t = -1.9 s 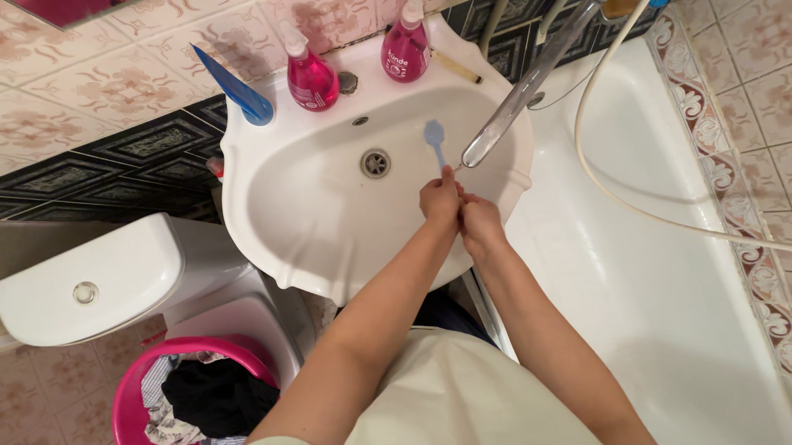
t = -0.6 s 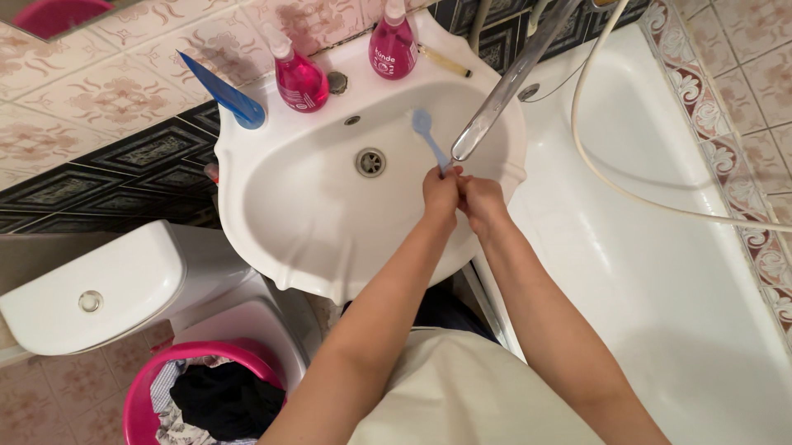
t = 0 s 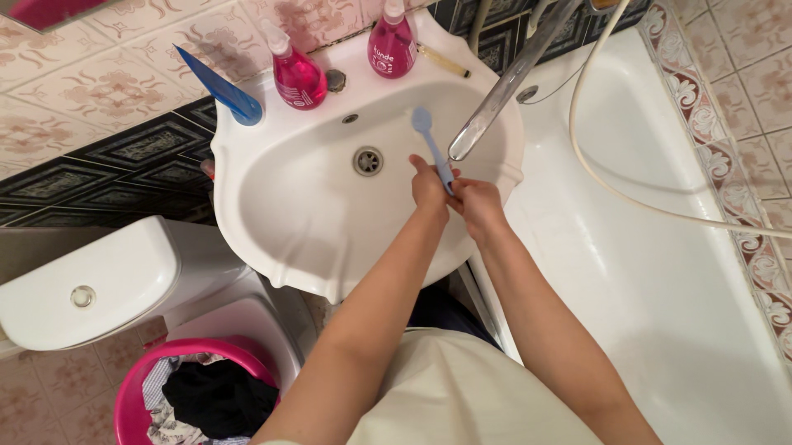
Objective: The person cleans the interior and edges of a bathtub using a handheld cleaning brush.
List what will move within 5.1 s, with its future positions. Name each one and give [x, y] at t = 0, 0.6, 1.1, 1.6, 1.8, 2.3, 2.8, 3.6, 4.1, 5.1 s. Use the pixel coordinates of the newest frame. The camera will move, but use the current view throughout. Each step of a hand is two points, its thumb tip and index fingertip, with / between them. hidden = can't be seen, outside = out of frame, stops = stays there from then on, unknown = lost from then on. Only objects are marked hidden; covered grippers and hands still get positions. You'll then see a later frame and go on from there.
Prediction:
blue cleaning brush with white bristles: [436, 153] [437, 157] [439, 152] [436, 155] [440, 156] [440, 155] [442, 155] [437, 148] [433, 152] [410, 160]
left hand: [417, 154]/[451, 169] [449, 168]/[451, 176] [451, 171]/[448, 166] [437, 157]/[446, 173] [445, 165]/[452, 170] [435, 159]/[446, 171] [442, 159]/[452, 165] [444, 161]/[453, 163] [436, 158]/[447, 167] [421, 164]/[428, 167]
right hand: [455, 184]/[447, 184] [453, 184]/[447, 188] [452, 184]/[446, 188] [446, 194]/[439, 195] [450, 189]/[444, 189] [447, 191]/[441, 193] [454, 180]/[445, 185] [452, 181]/[445, 185] [446, 179]/[439, 183] [442, 168]/[441, 165]

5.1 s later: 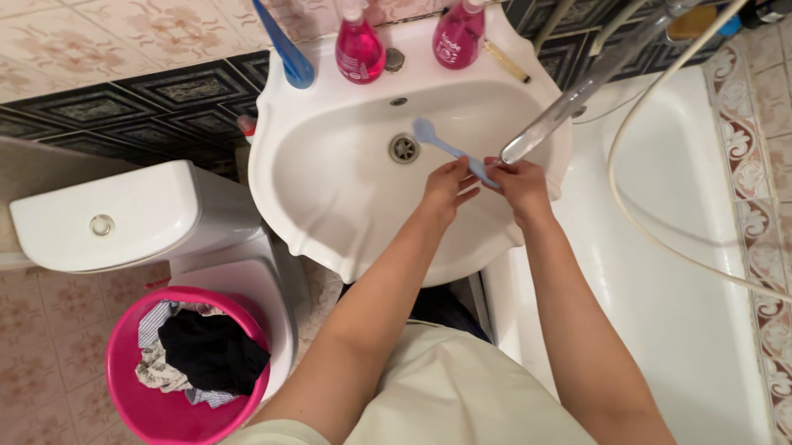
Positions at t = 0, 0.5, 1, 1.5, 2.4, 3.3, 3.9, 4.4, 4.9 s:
blue cleaning brush with white bristles: [457, 153] [456, 147] [478, 166] [489, 207] [491, 220] [503, 220] [461, 226] [449, 213] [437, 207]
left hand: [466, 159]/[472, 164] [465, 167]/[477, 161] [486, 180]/[493, 174] [492, 212]/[494, 212] [504, 241]/[486, 227] [515, 237]/[503, 229] [463, 234]/[464, 232] [444, 230]/[441, 217] [432, 204]/[423, 198]
right hand: [490, 167]/[488, 165] [471, 160]/[471, 164] [496, 187]/[493, 181] [493, 231]/[502, 221] [505, 258]/[492, 246] [521, 258]/[507, 250] outside [598, 226]/[599, 200] [435, 227]/[426, 220]

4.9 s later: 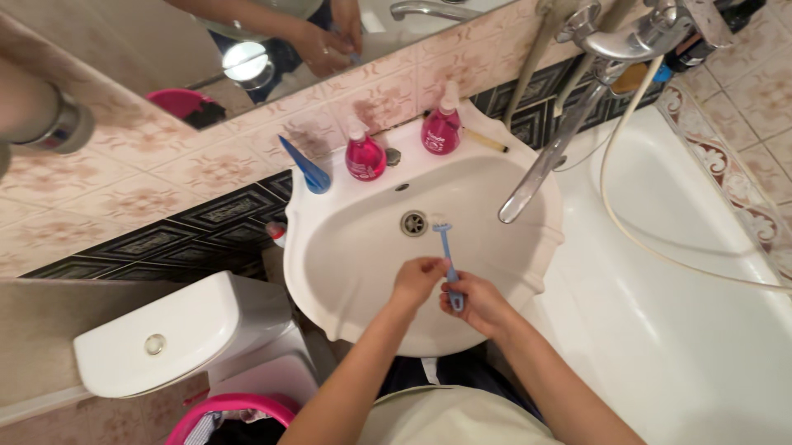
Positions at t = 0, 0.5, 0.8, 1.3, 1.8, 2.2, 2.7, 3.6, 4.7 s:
blue cleaning brush with white bristles: [449, 263] [416, 212] [407, 212] [394, 197] [385, 190] [385, 193] [392, 195] [407, 188] [420, 196]
left hand: [444, 262]/[435, 258] [332, 141]/[342, 111] [335, 136]/[351, 110] [338, 137]/[356, 111] [342, 139]/[358, 113] [343, 138]/[358, 111] [339, 141]/[356, 104] [355, 127]/[371, 103] [357, 135]/[369, 108]
right hand: [451, 280]/[441, 277] [425, 223]/[415, 225] [407, 219]/[397, 222] [395, 207]/[384, 214] [388, 200]/[375, 210] [389, 202]/[377, 213] [396, 208]/[385, 219] [412, 197]/[401, 209] [425, 207]/[411, 218]

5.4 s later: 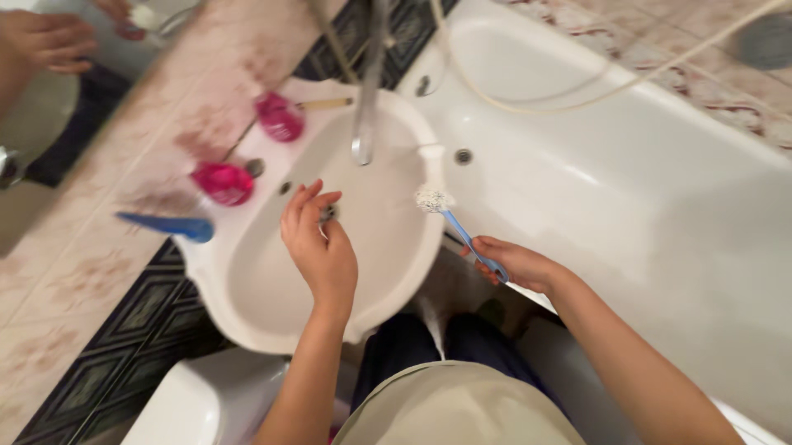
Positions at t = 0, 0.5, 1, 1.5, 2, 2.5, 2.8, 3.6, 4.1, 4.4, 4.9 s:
blue cleaning brush with white bristles: [462, 232] [596, 238] [664, 203] [722, 156] [633, 129] [595, 126] [587, 122] [552, 39] [564, 18] [562, 12] [566, 29]
left hand: [326, 228]/[338, 199] [487, 214]/[484, 197] [535, 189]/[535, 183] [601, 99]/[607, 104] [510, 102]/[501, 104] [472, 103]/[461, 103] [465, 94]/[455, 89] [495, 58]/[480, 57] [500, 86]/[493, 93] [516, 87]/[512, 96] [514, 75]/[508, 82]
right hand: [475, 239]/[463, 256] [604, 250]/[578, 257] [667, 215]/[641, 211] [722, 169]/[695, 166] [639, 139]/[617, 142] [601, 133]/[581, 137] [592, 129]/[574, 134] [556, 48]/[546, 52] [567, 35]/[573, 22] [569, 27]/[570, 8] [563, 33]/[566, 29]

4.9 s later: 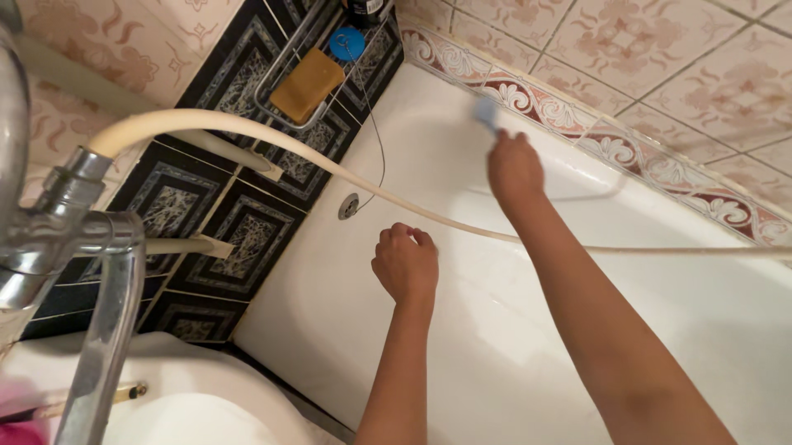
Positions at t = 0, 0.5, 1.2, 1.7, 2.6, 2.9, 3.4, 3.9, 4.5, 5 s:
blue cleaning brush with white bristles: [497, 136] [471, 116] [478, 148] [455, 111] [463, 122] [413, 99] [414, 101] [399, 101] [395, 112] [412, 95]
left hand: [417, 233]/[412, 237] [418, 231]/[414, 235] [461, 167]/[465, 186] [453, 125]/[446, 127] [443, 143]/[445, 116] [414, 125]/[406, 98] [406, 118]/[405, 100] [402, 127]/[398, 105] [411, 138]/[399, 112] [416, 126]/[409, 99]
right hand: [493, 143]/[498, 133] [476, 129]/[479, 116] [475, 168]/[484, 144] [520, 213]/[533, 174] [542, 262]/[535, 236] [541, 267]/[531, 242] [539, 269]/[530, 247] [541, 276]/[530, 255] [541, 288]/[533, 268] [540, 289]/[532, 269]

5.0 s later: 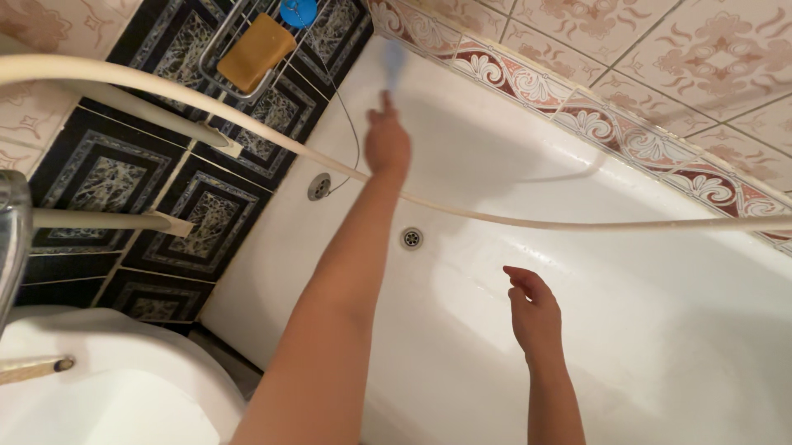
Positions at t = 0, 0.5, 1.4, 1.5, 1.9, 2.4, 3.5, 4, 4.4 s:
blue cleaning brush with white bristles: [389, 89] [390, 77] [460, 106] [421, 83] [465, 85] [474, 79] [431, 65] [430, 54] [391, 76]
left hand: [394, 121]/[386, 93] [401, 90]/[387, 85] [464, 114]/[452, 107] [435, 82]/[426, 80] [473, 95]/[452, 81] [473, 100]/[456, 79] [442, 82]/[424, 61] [448, 71]/[433, 59] [411, 99]/[390, 81]

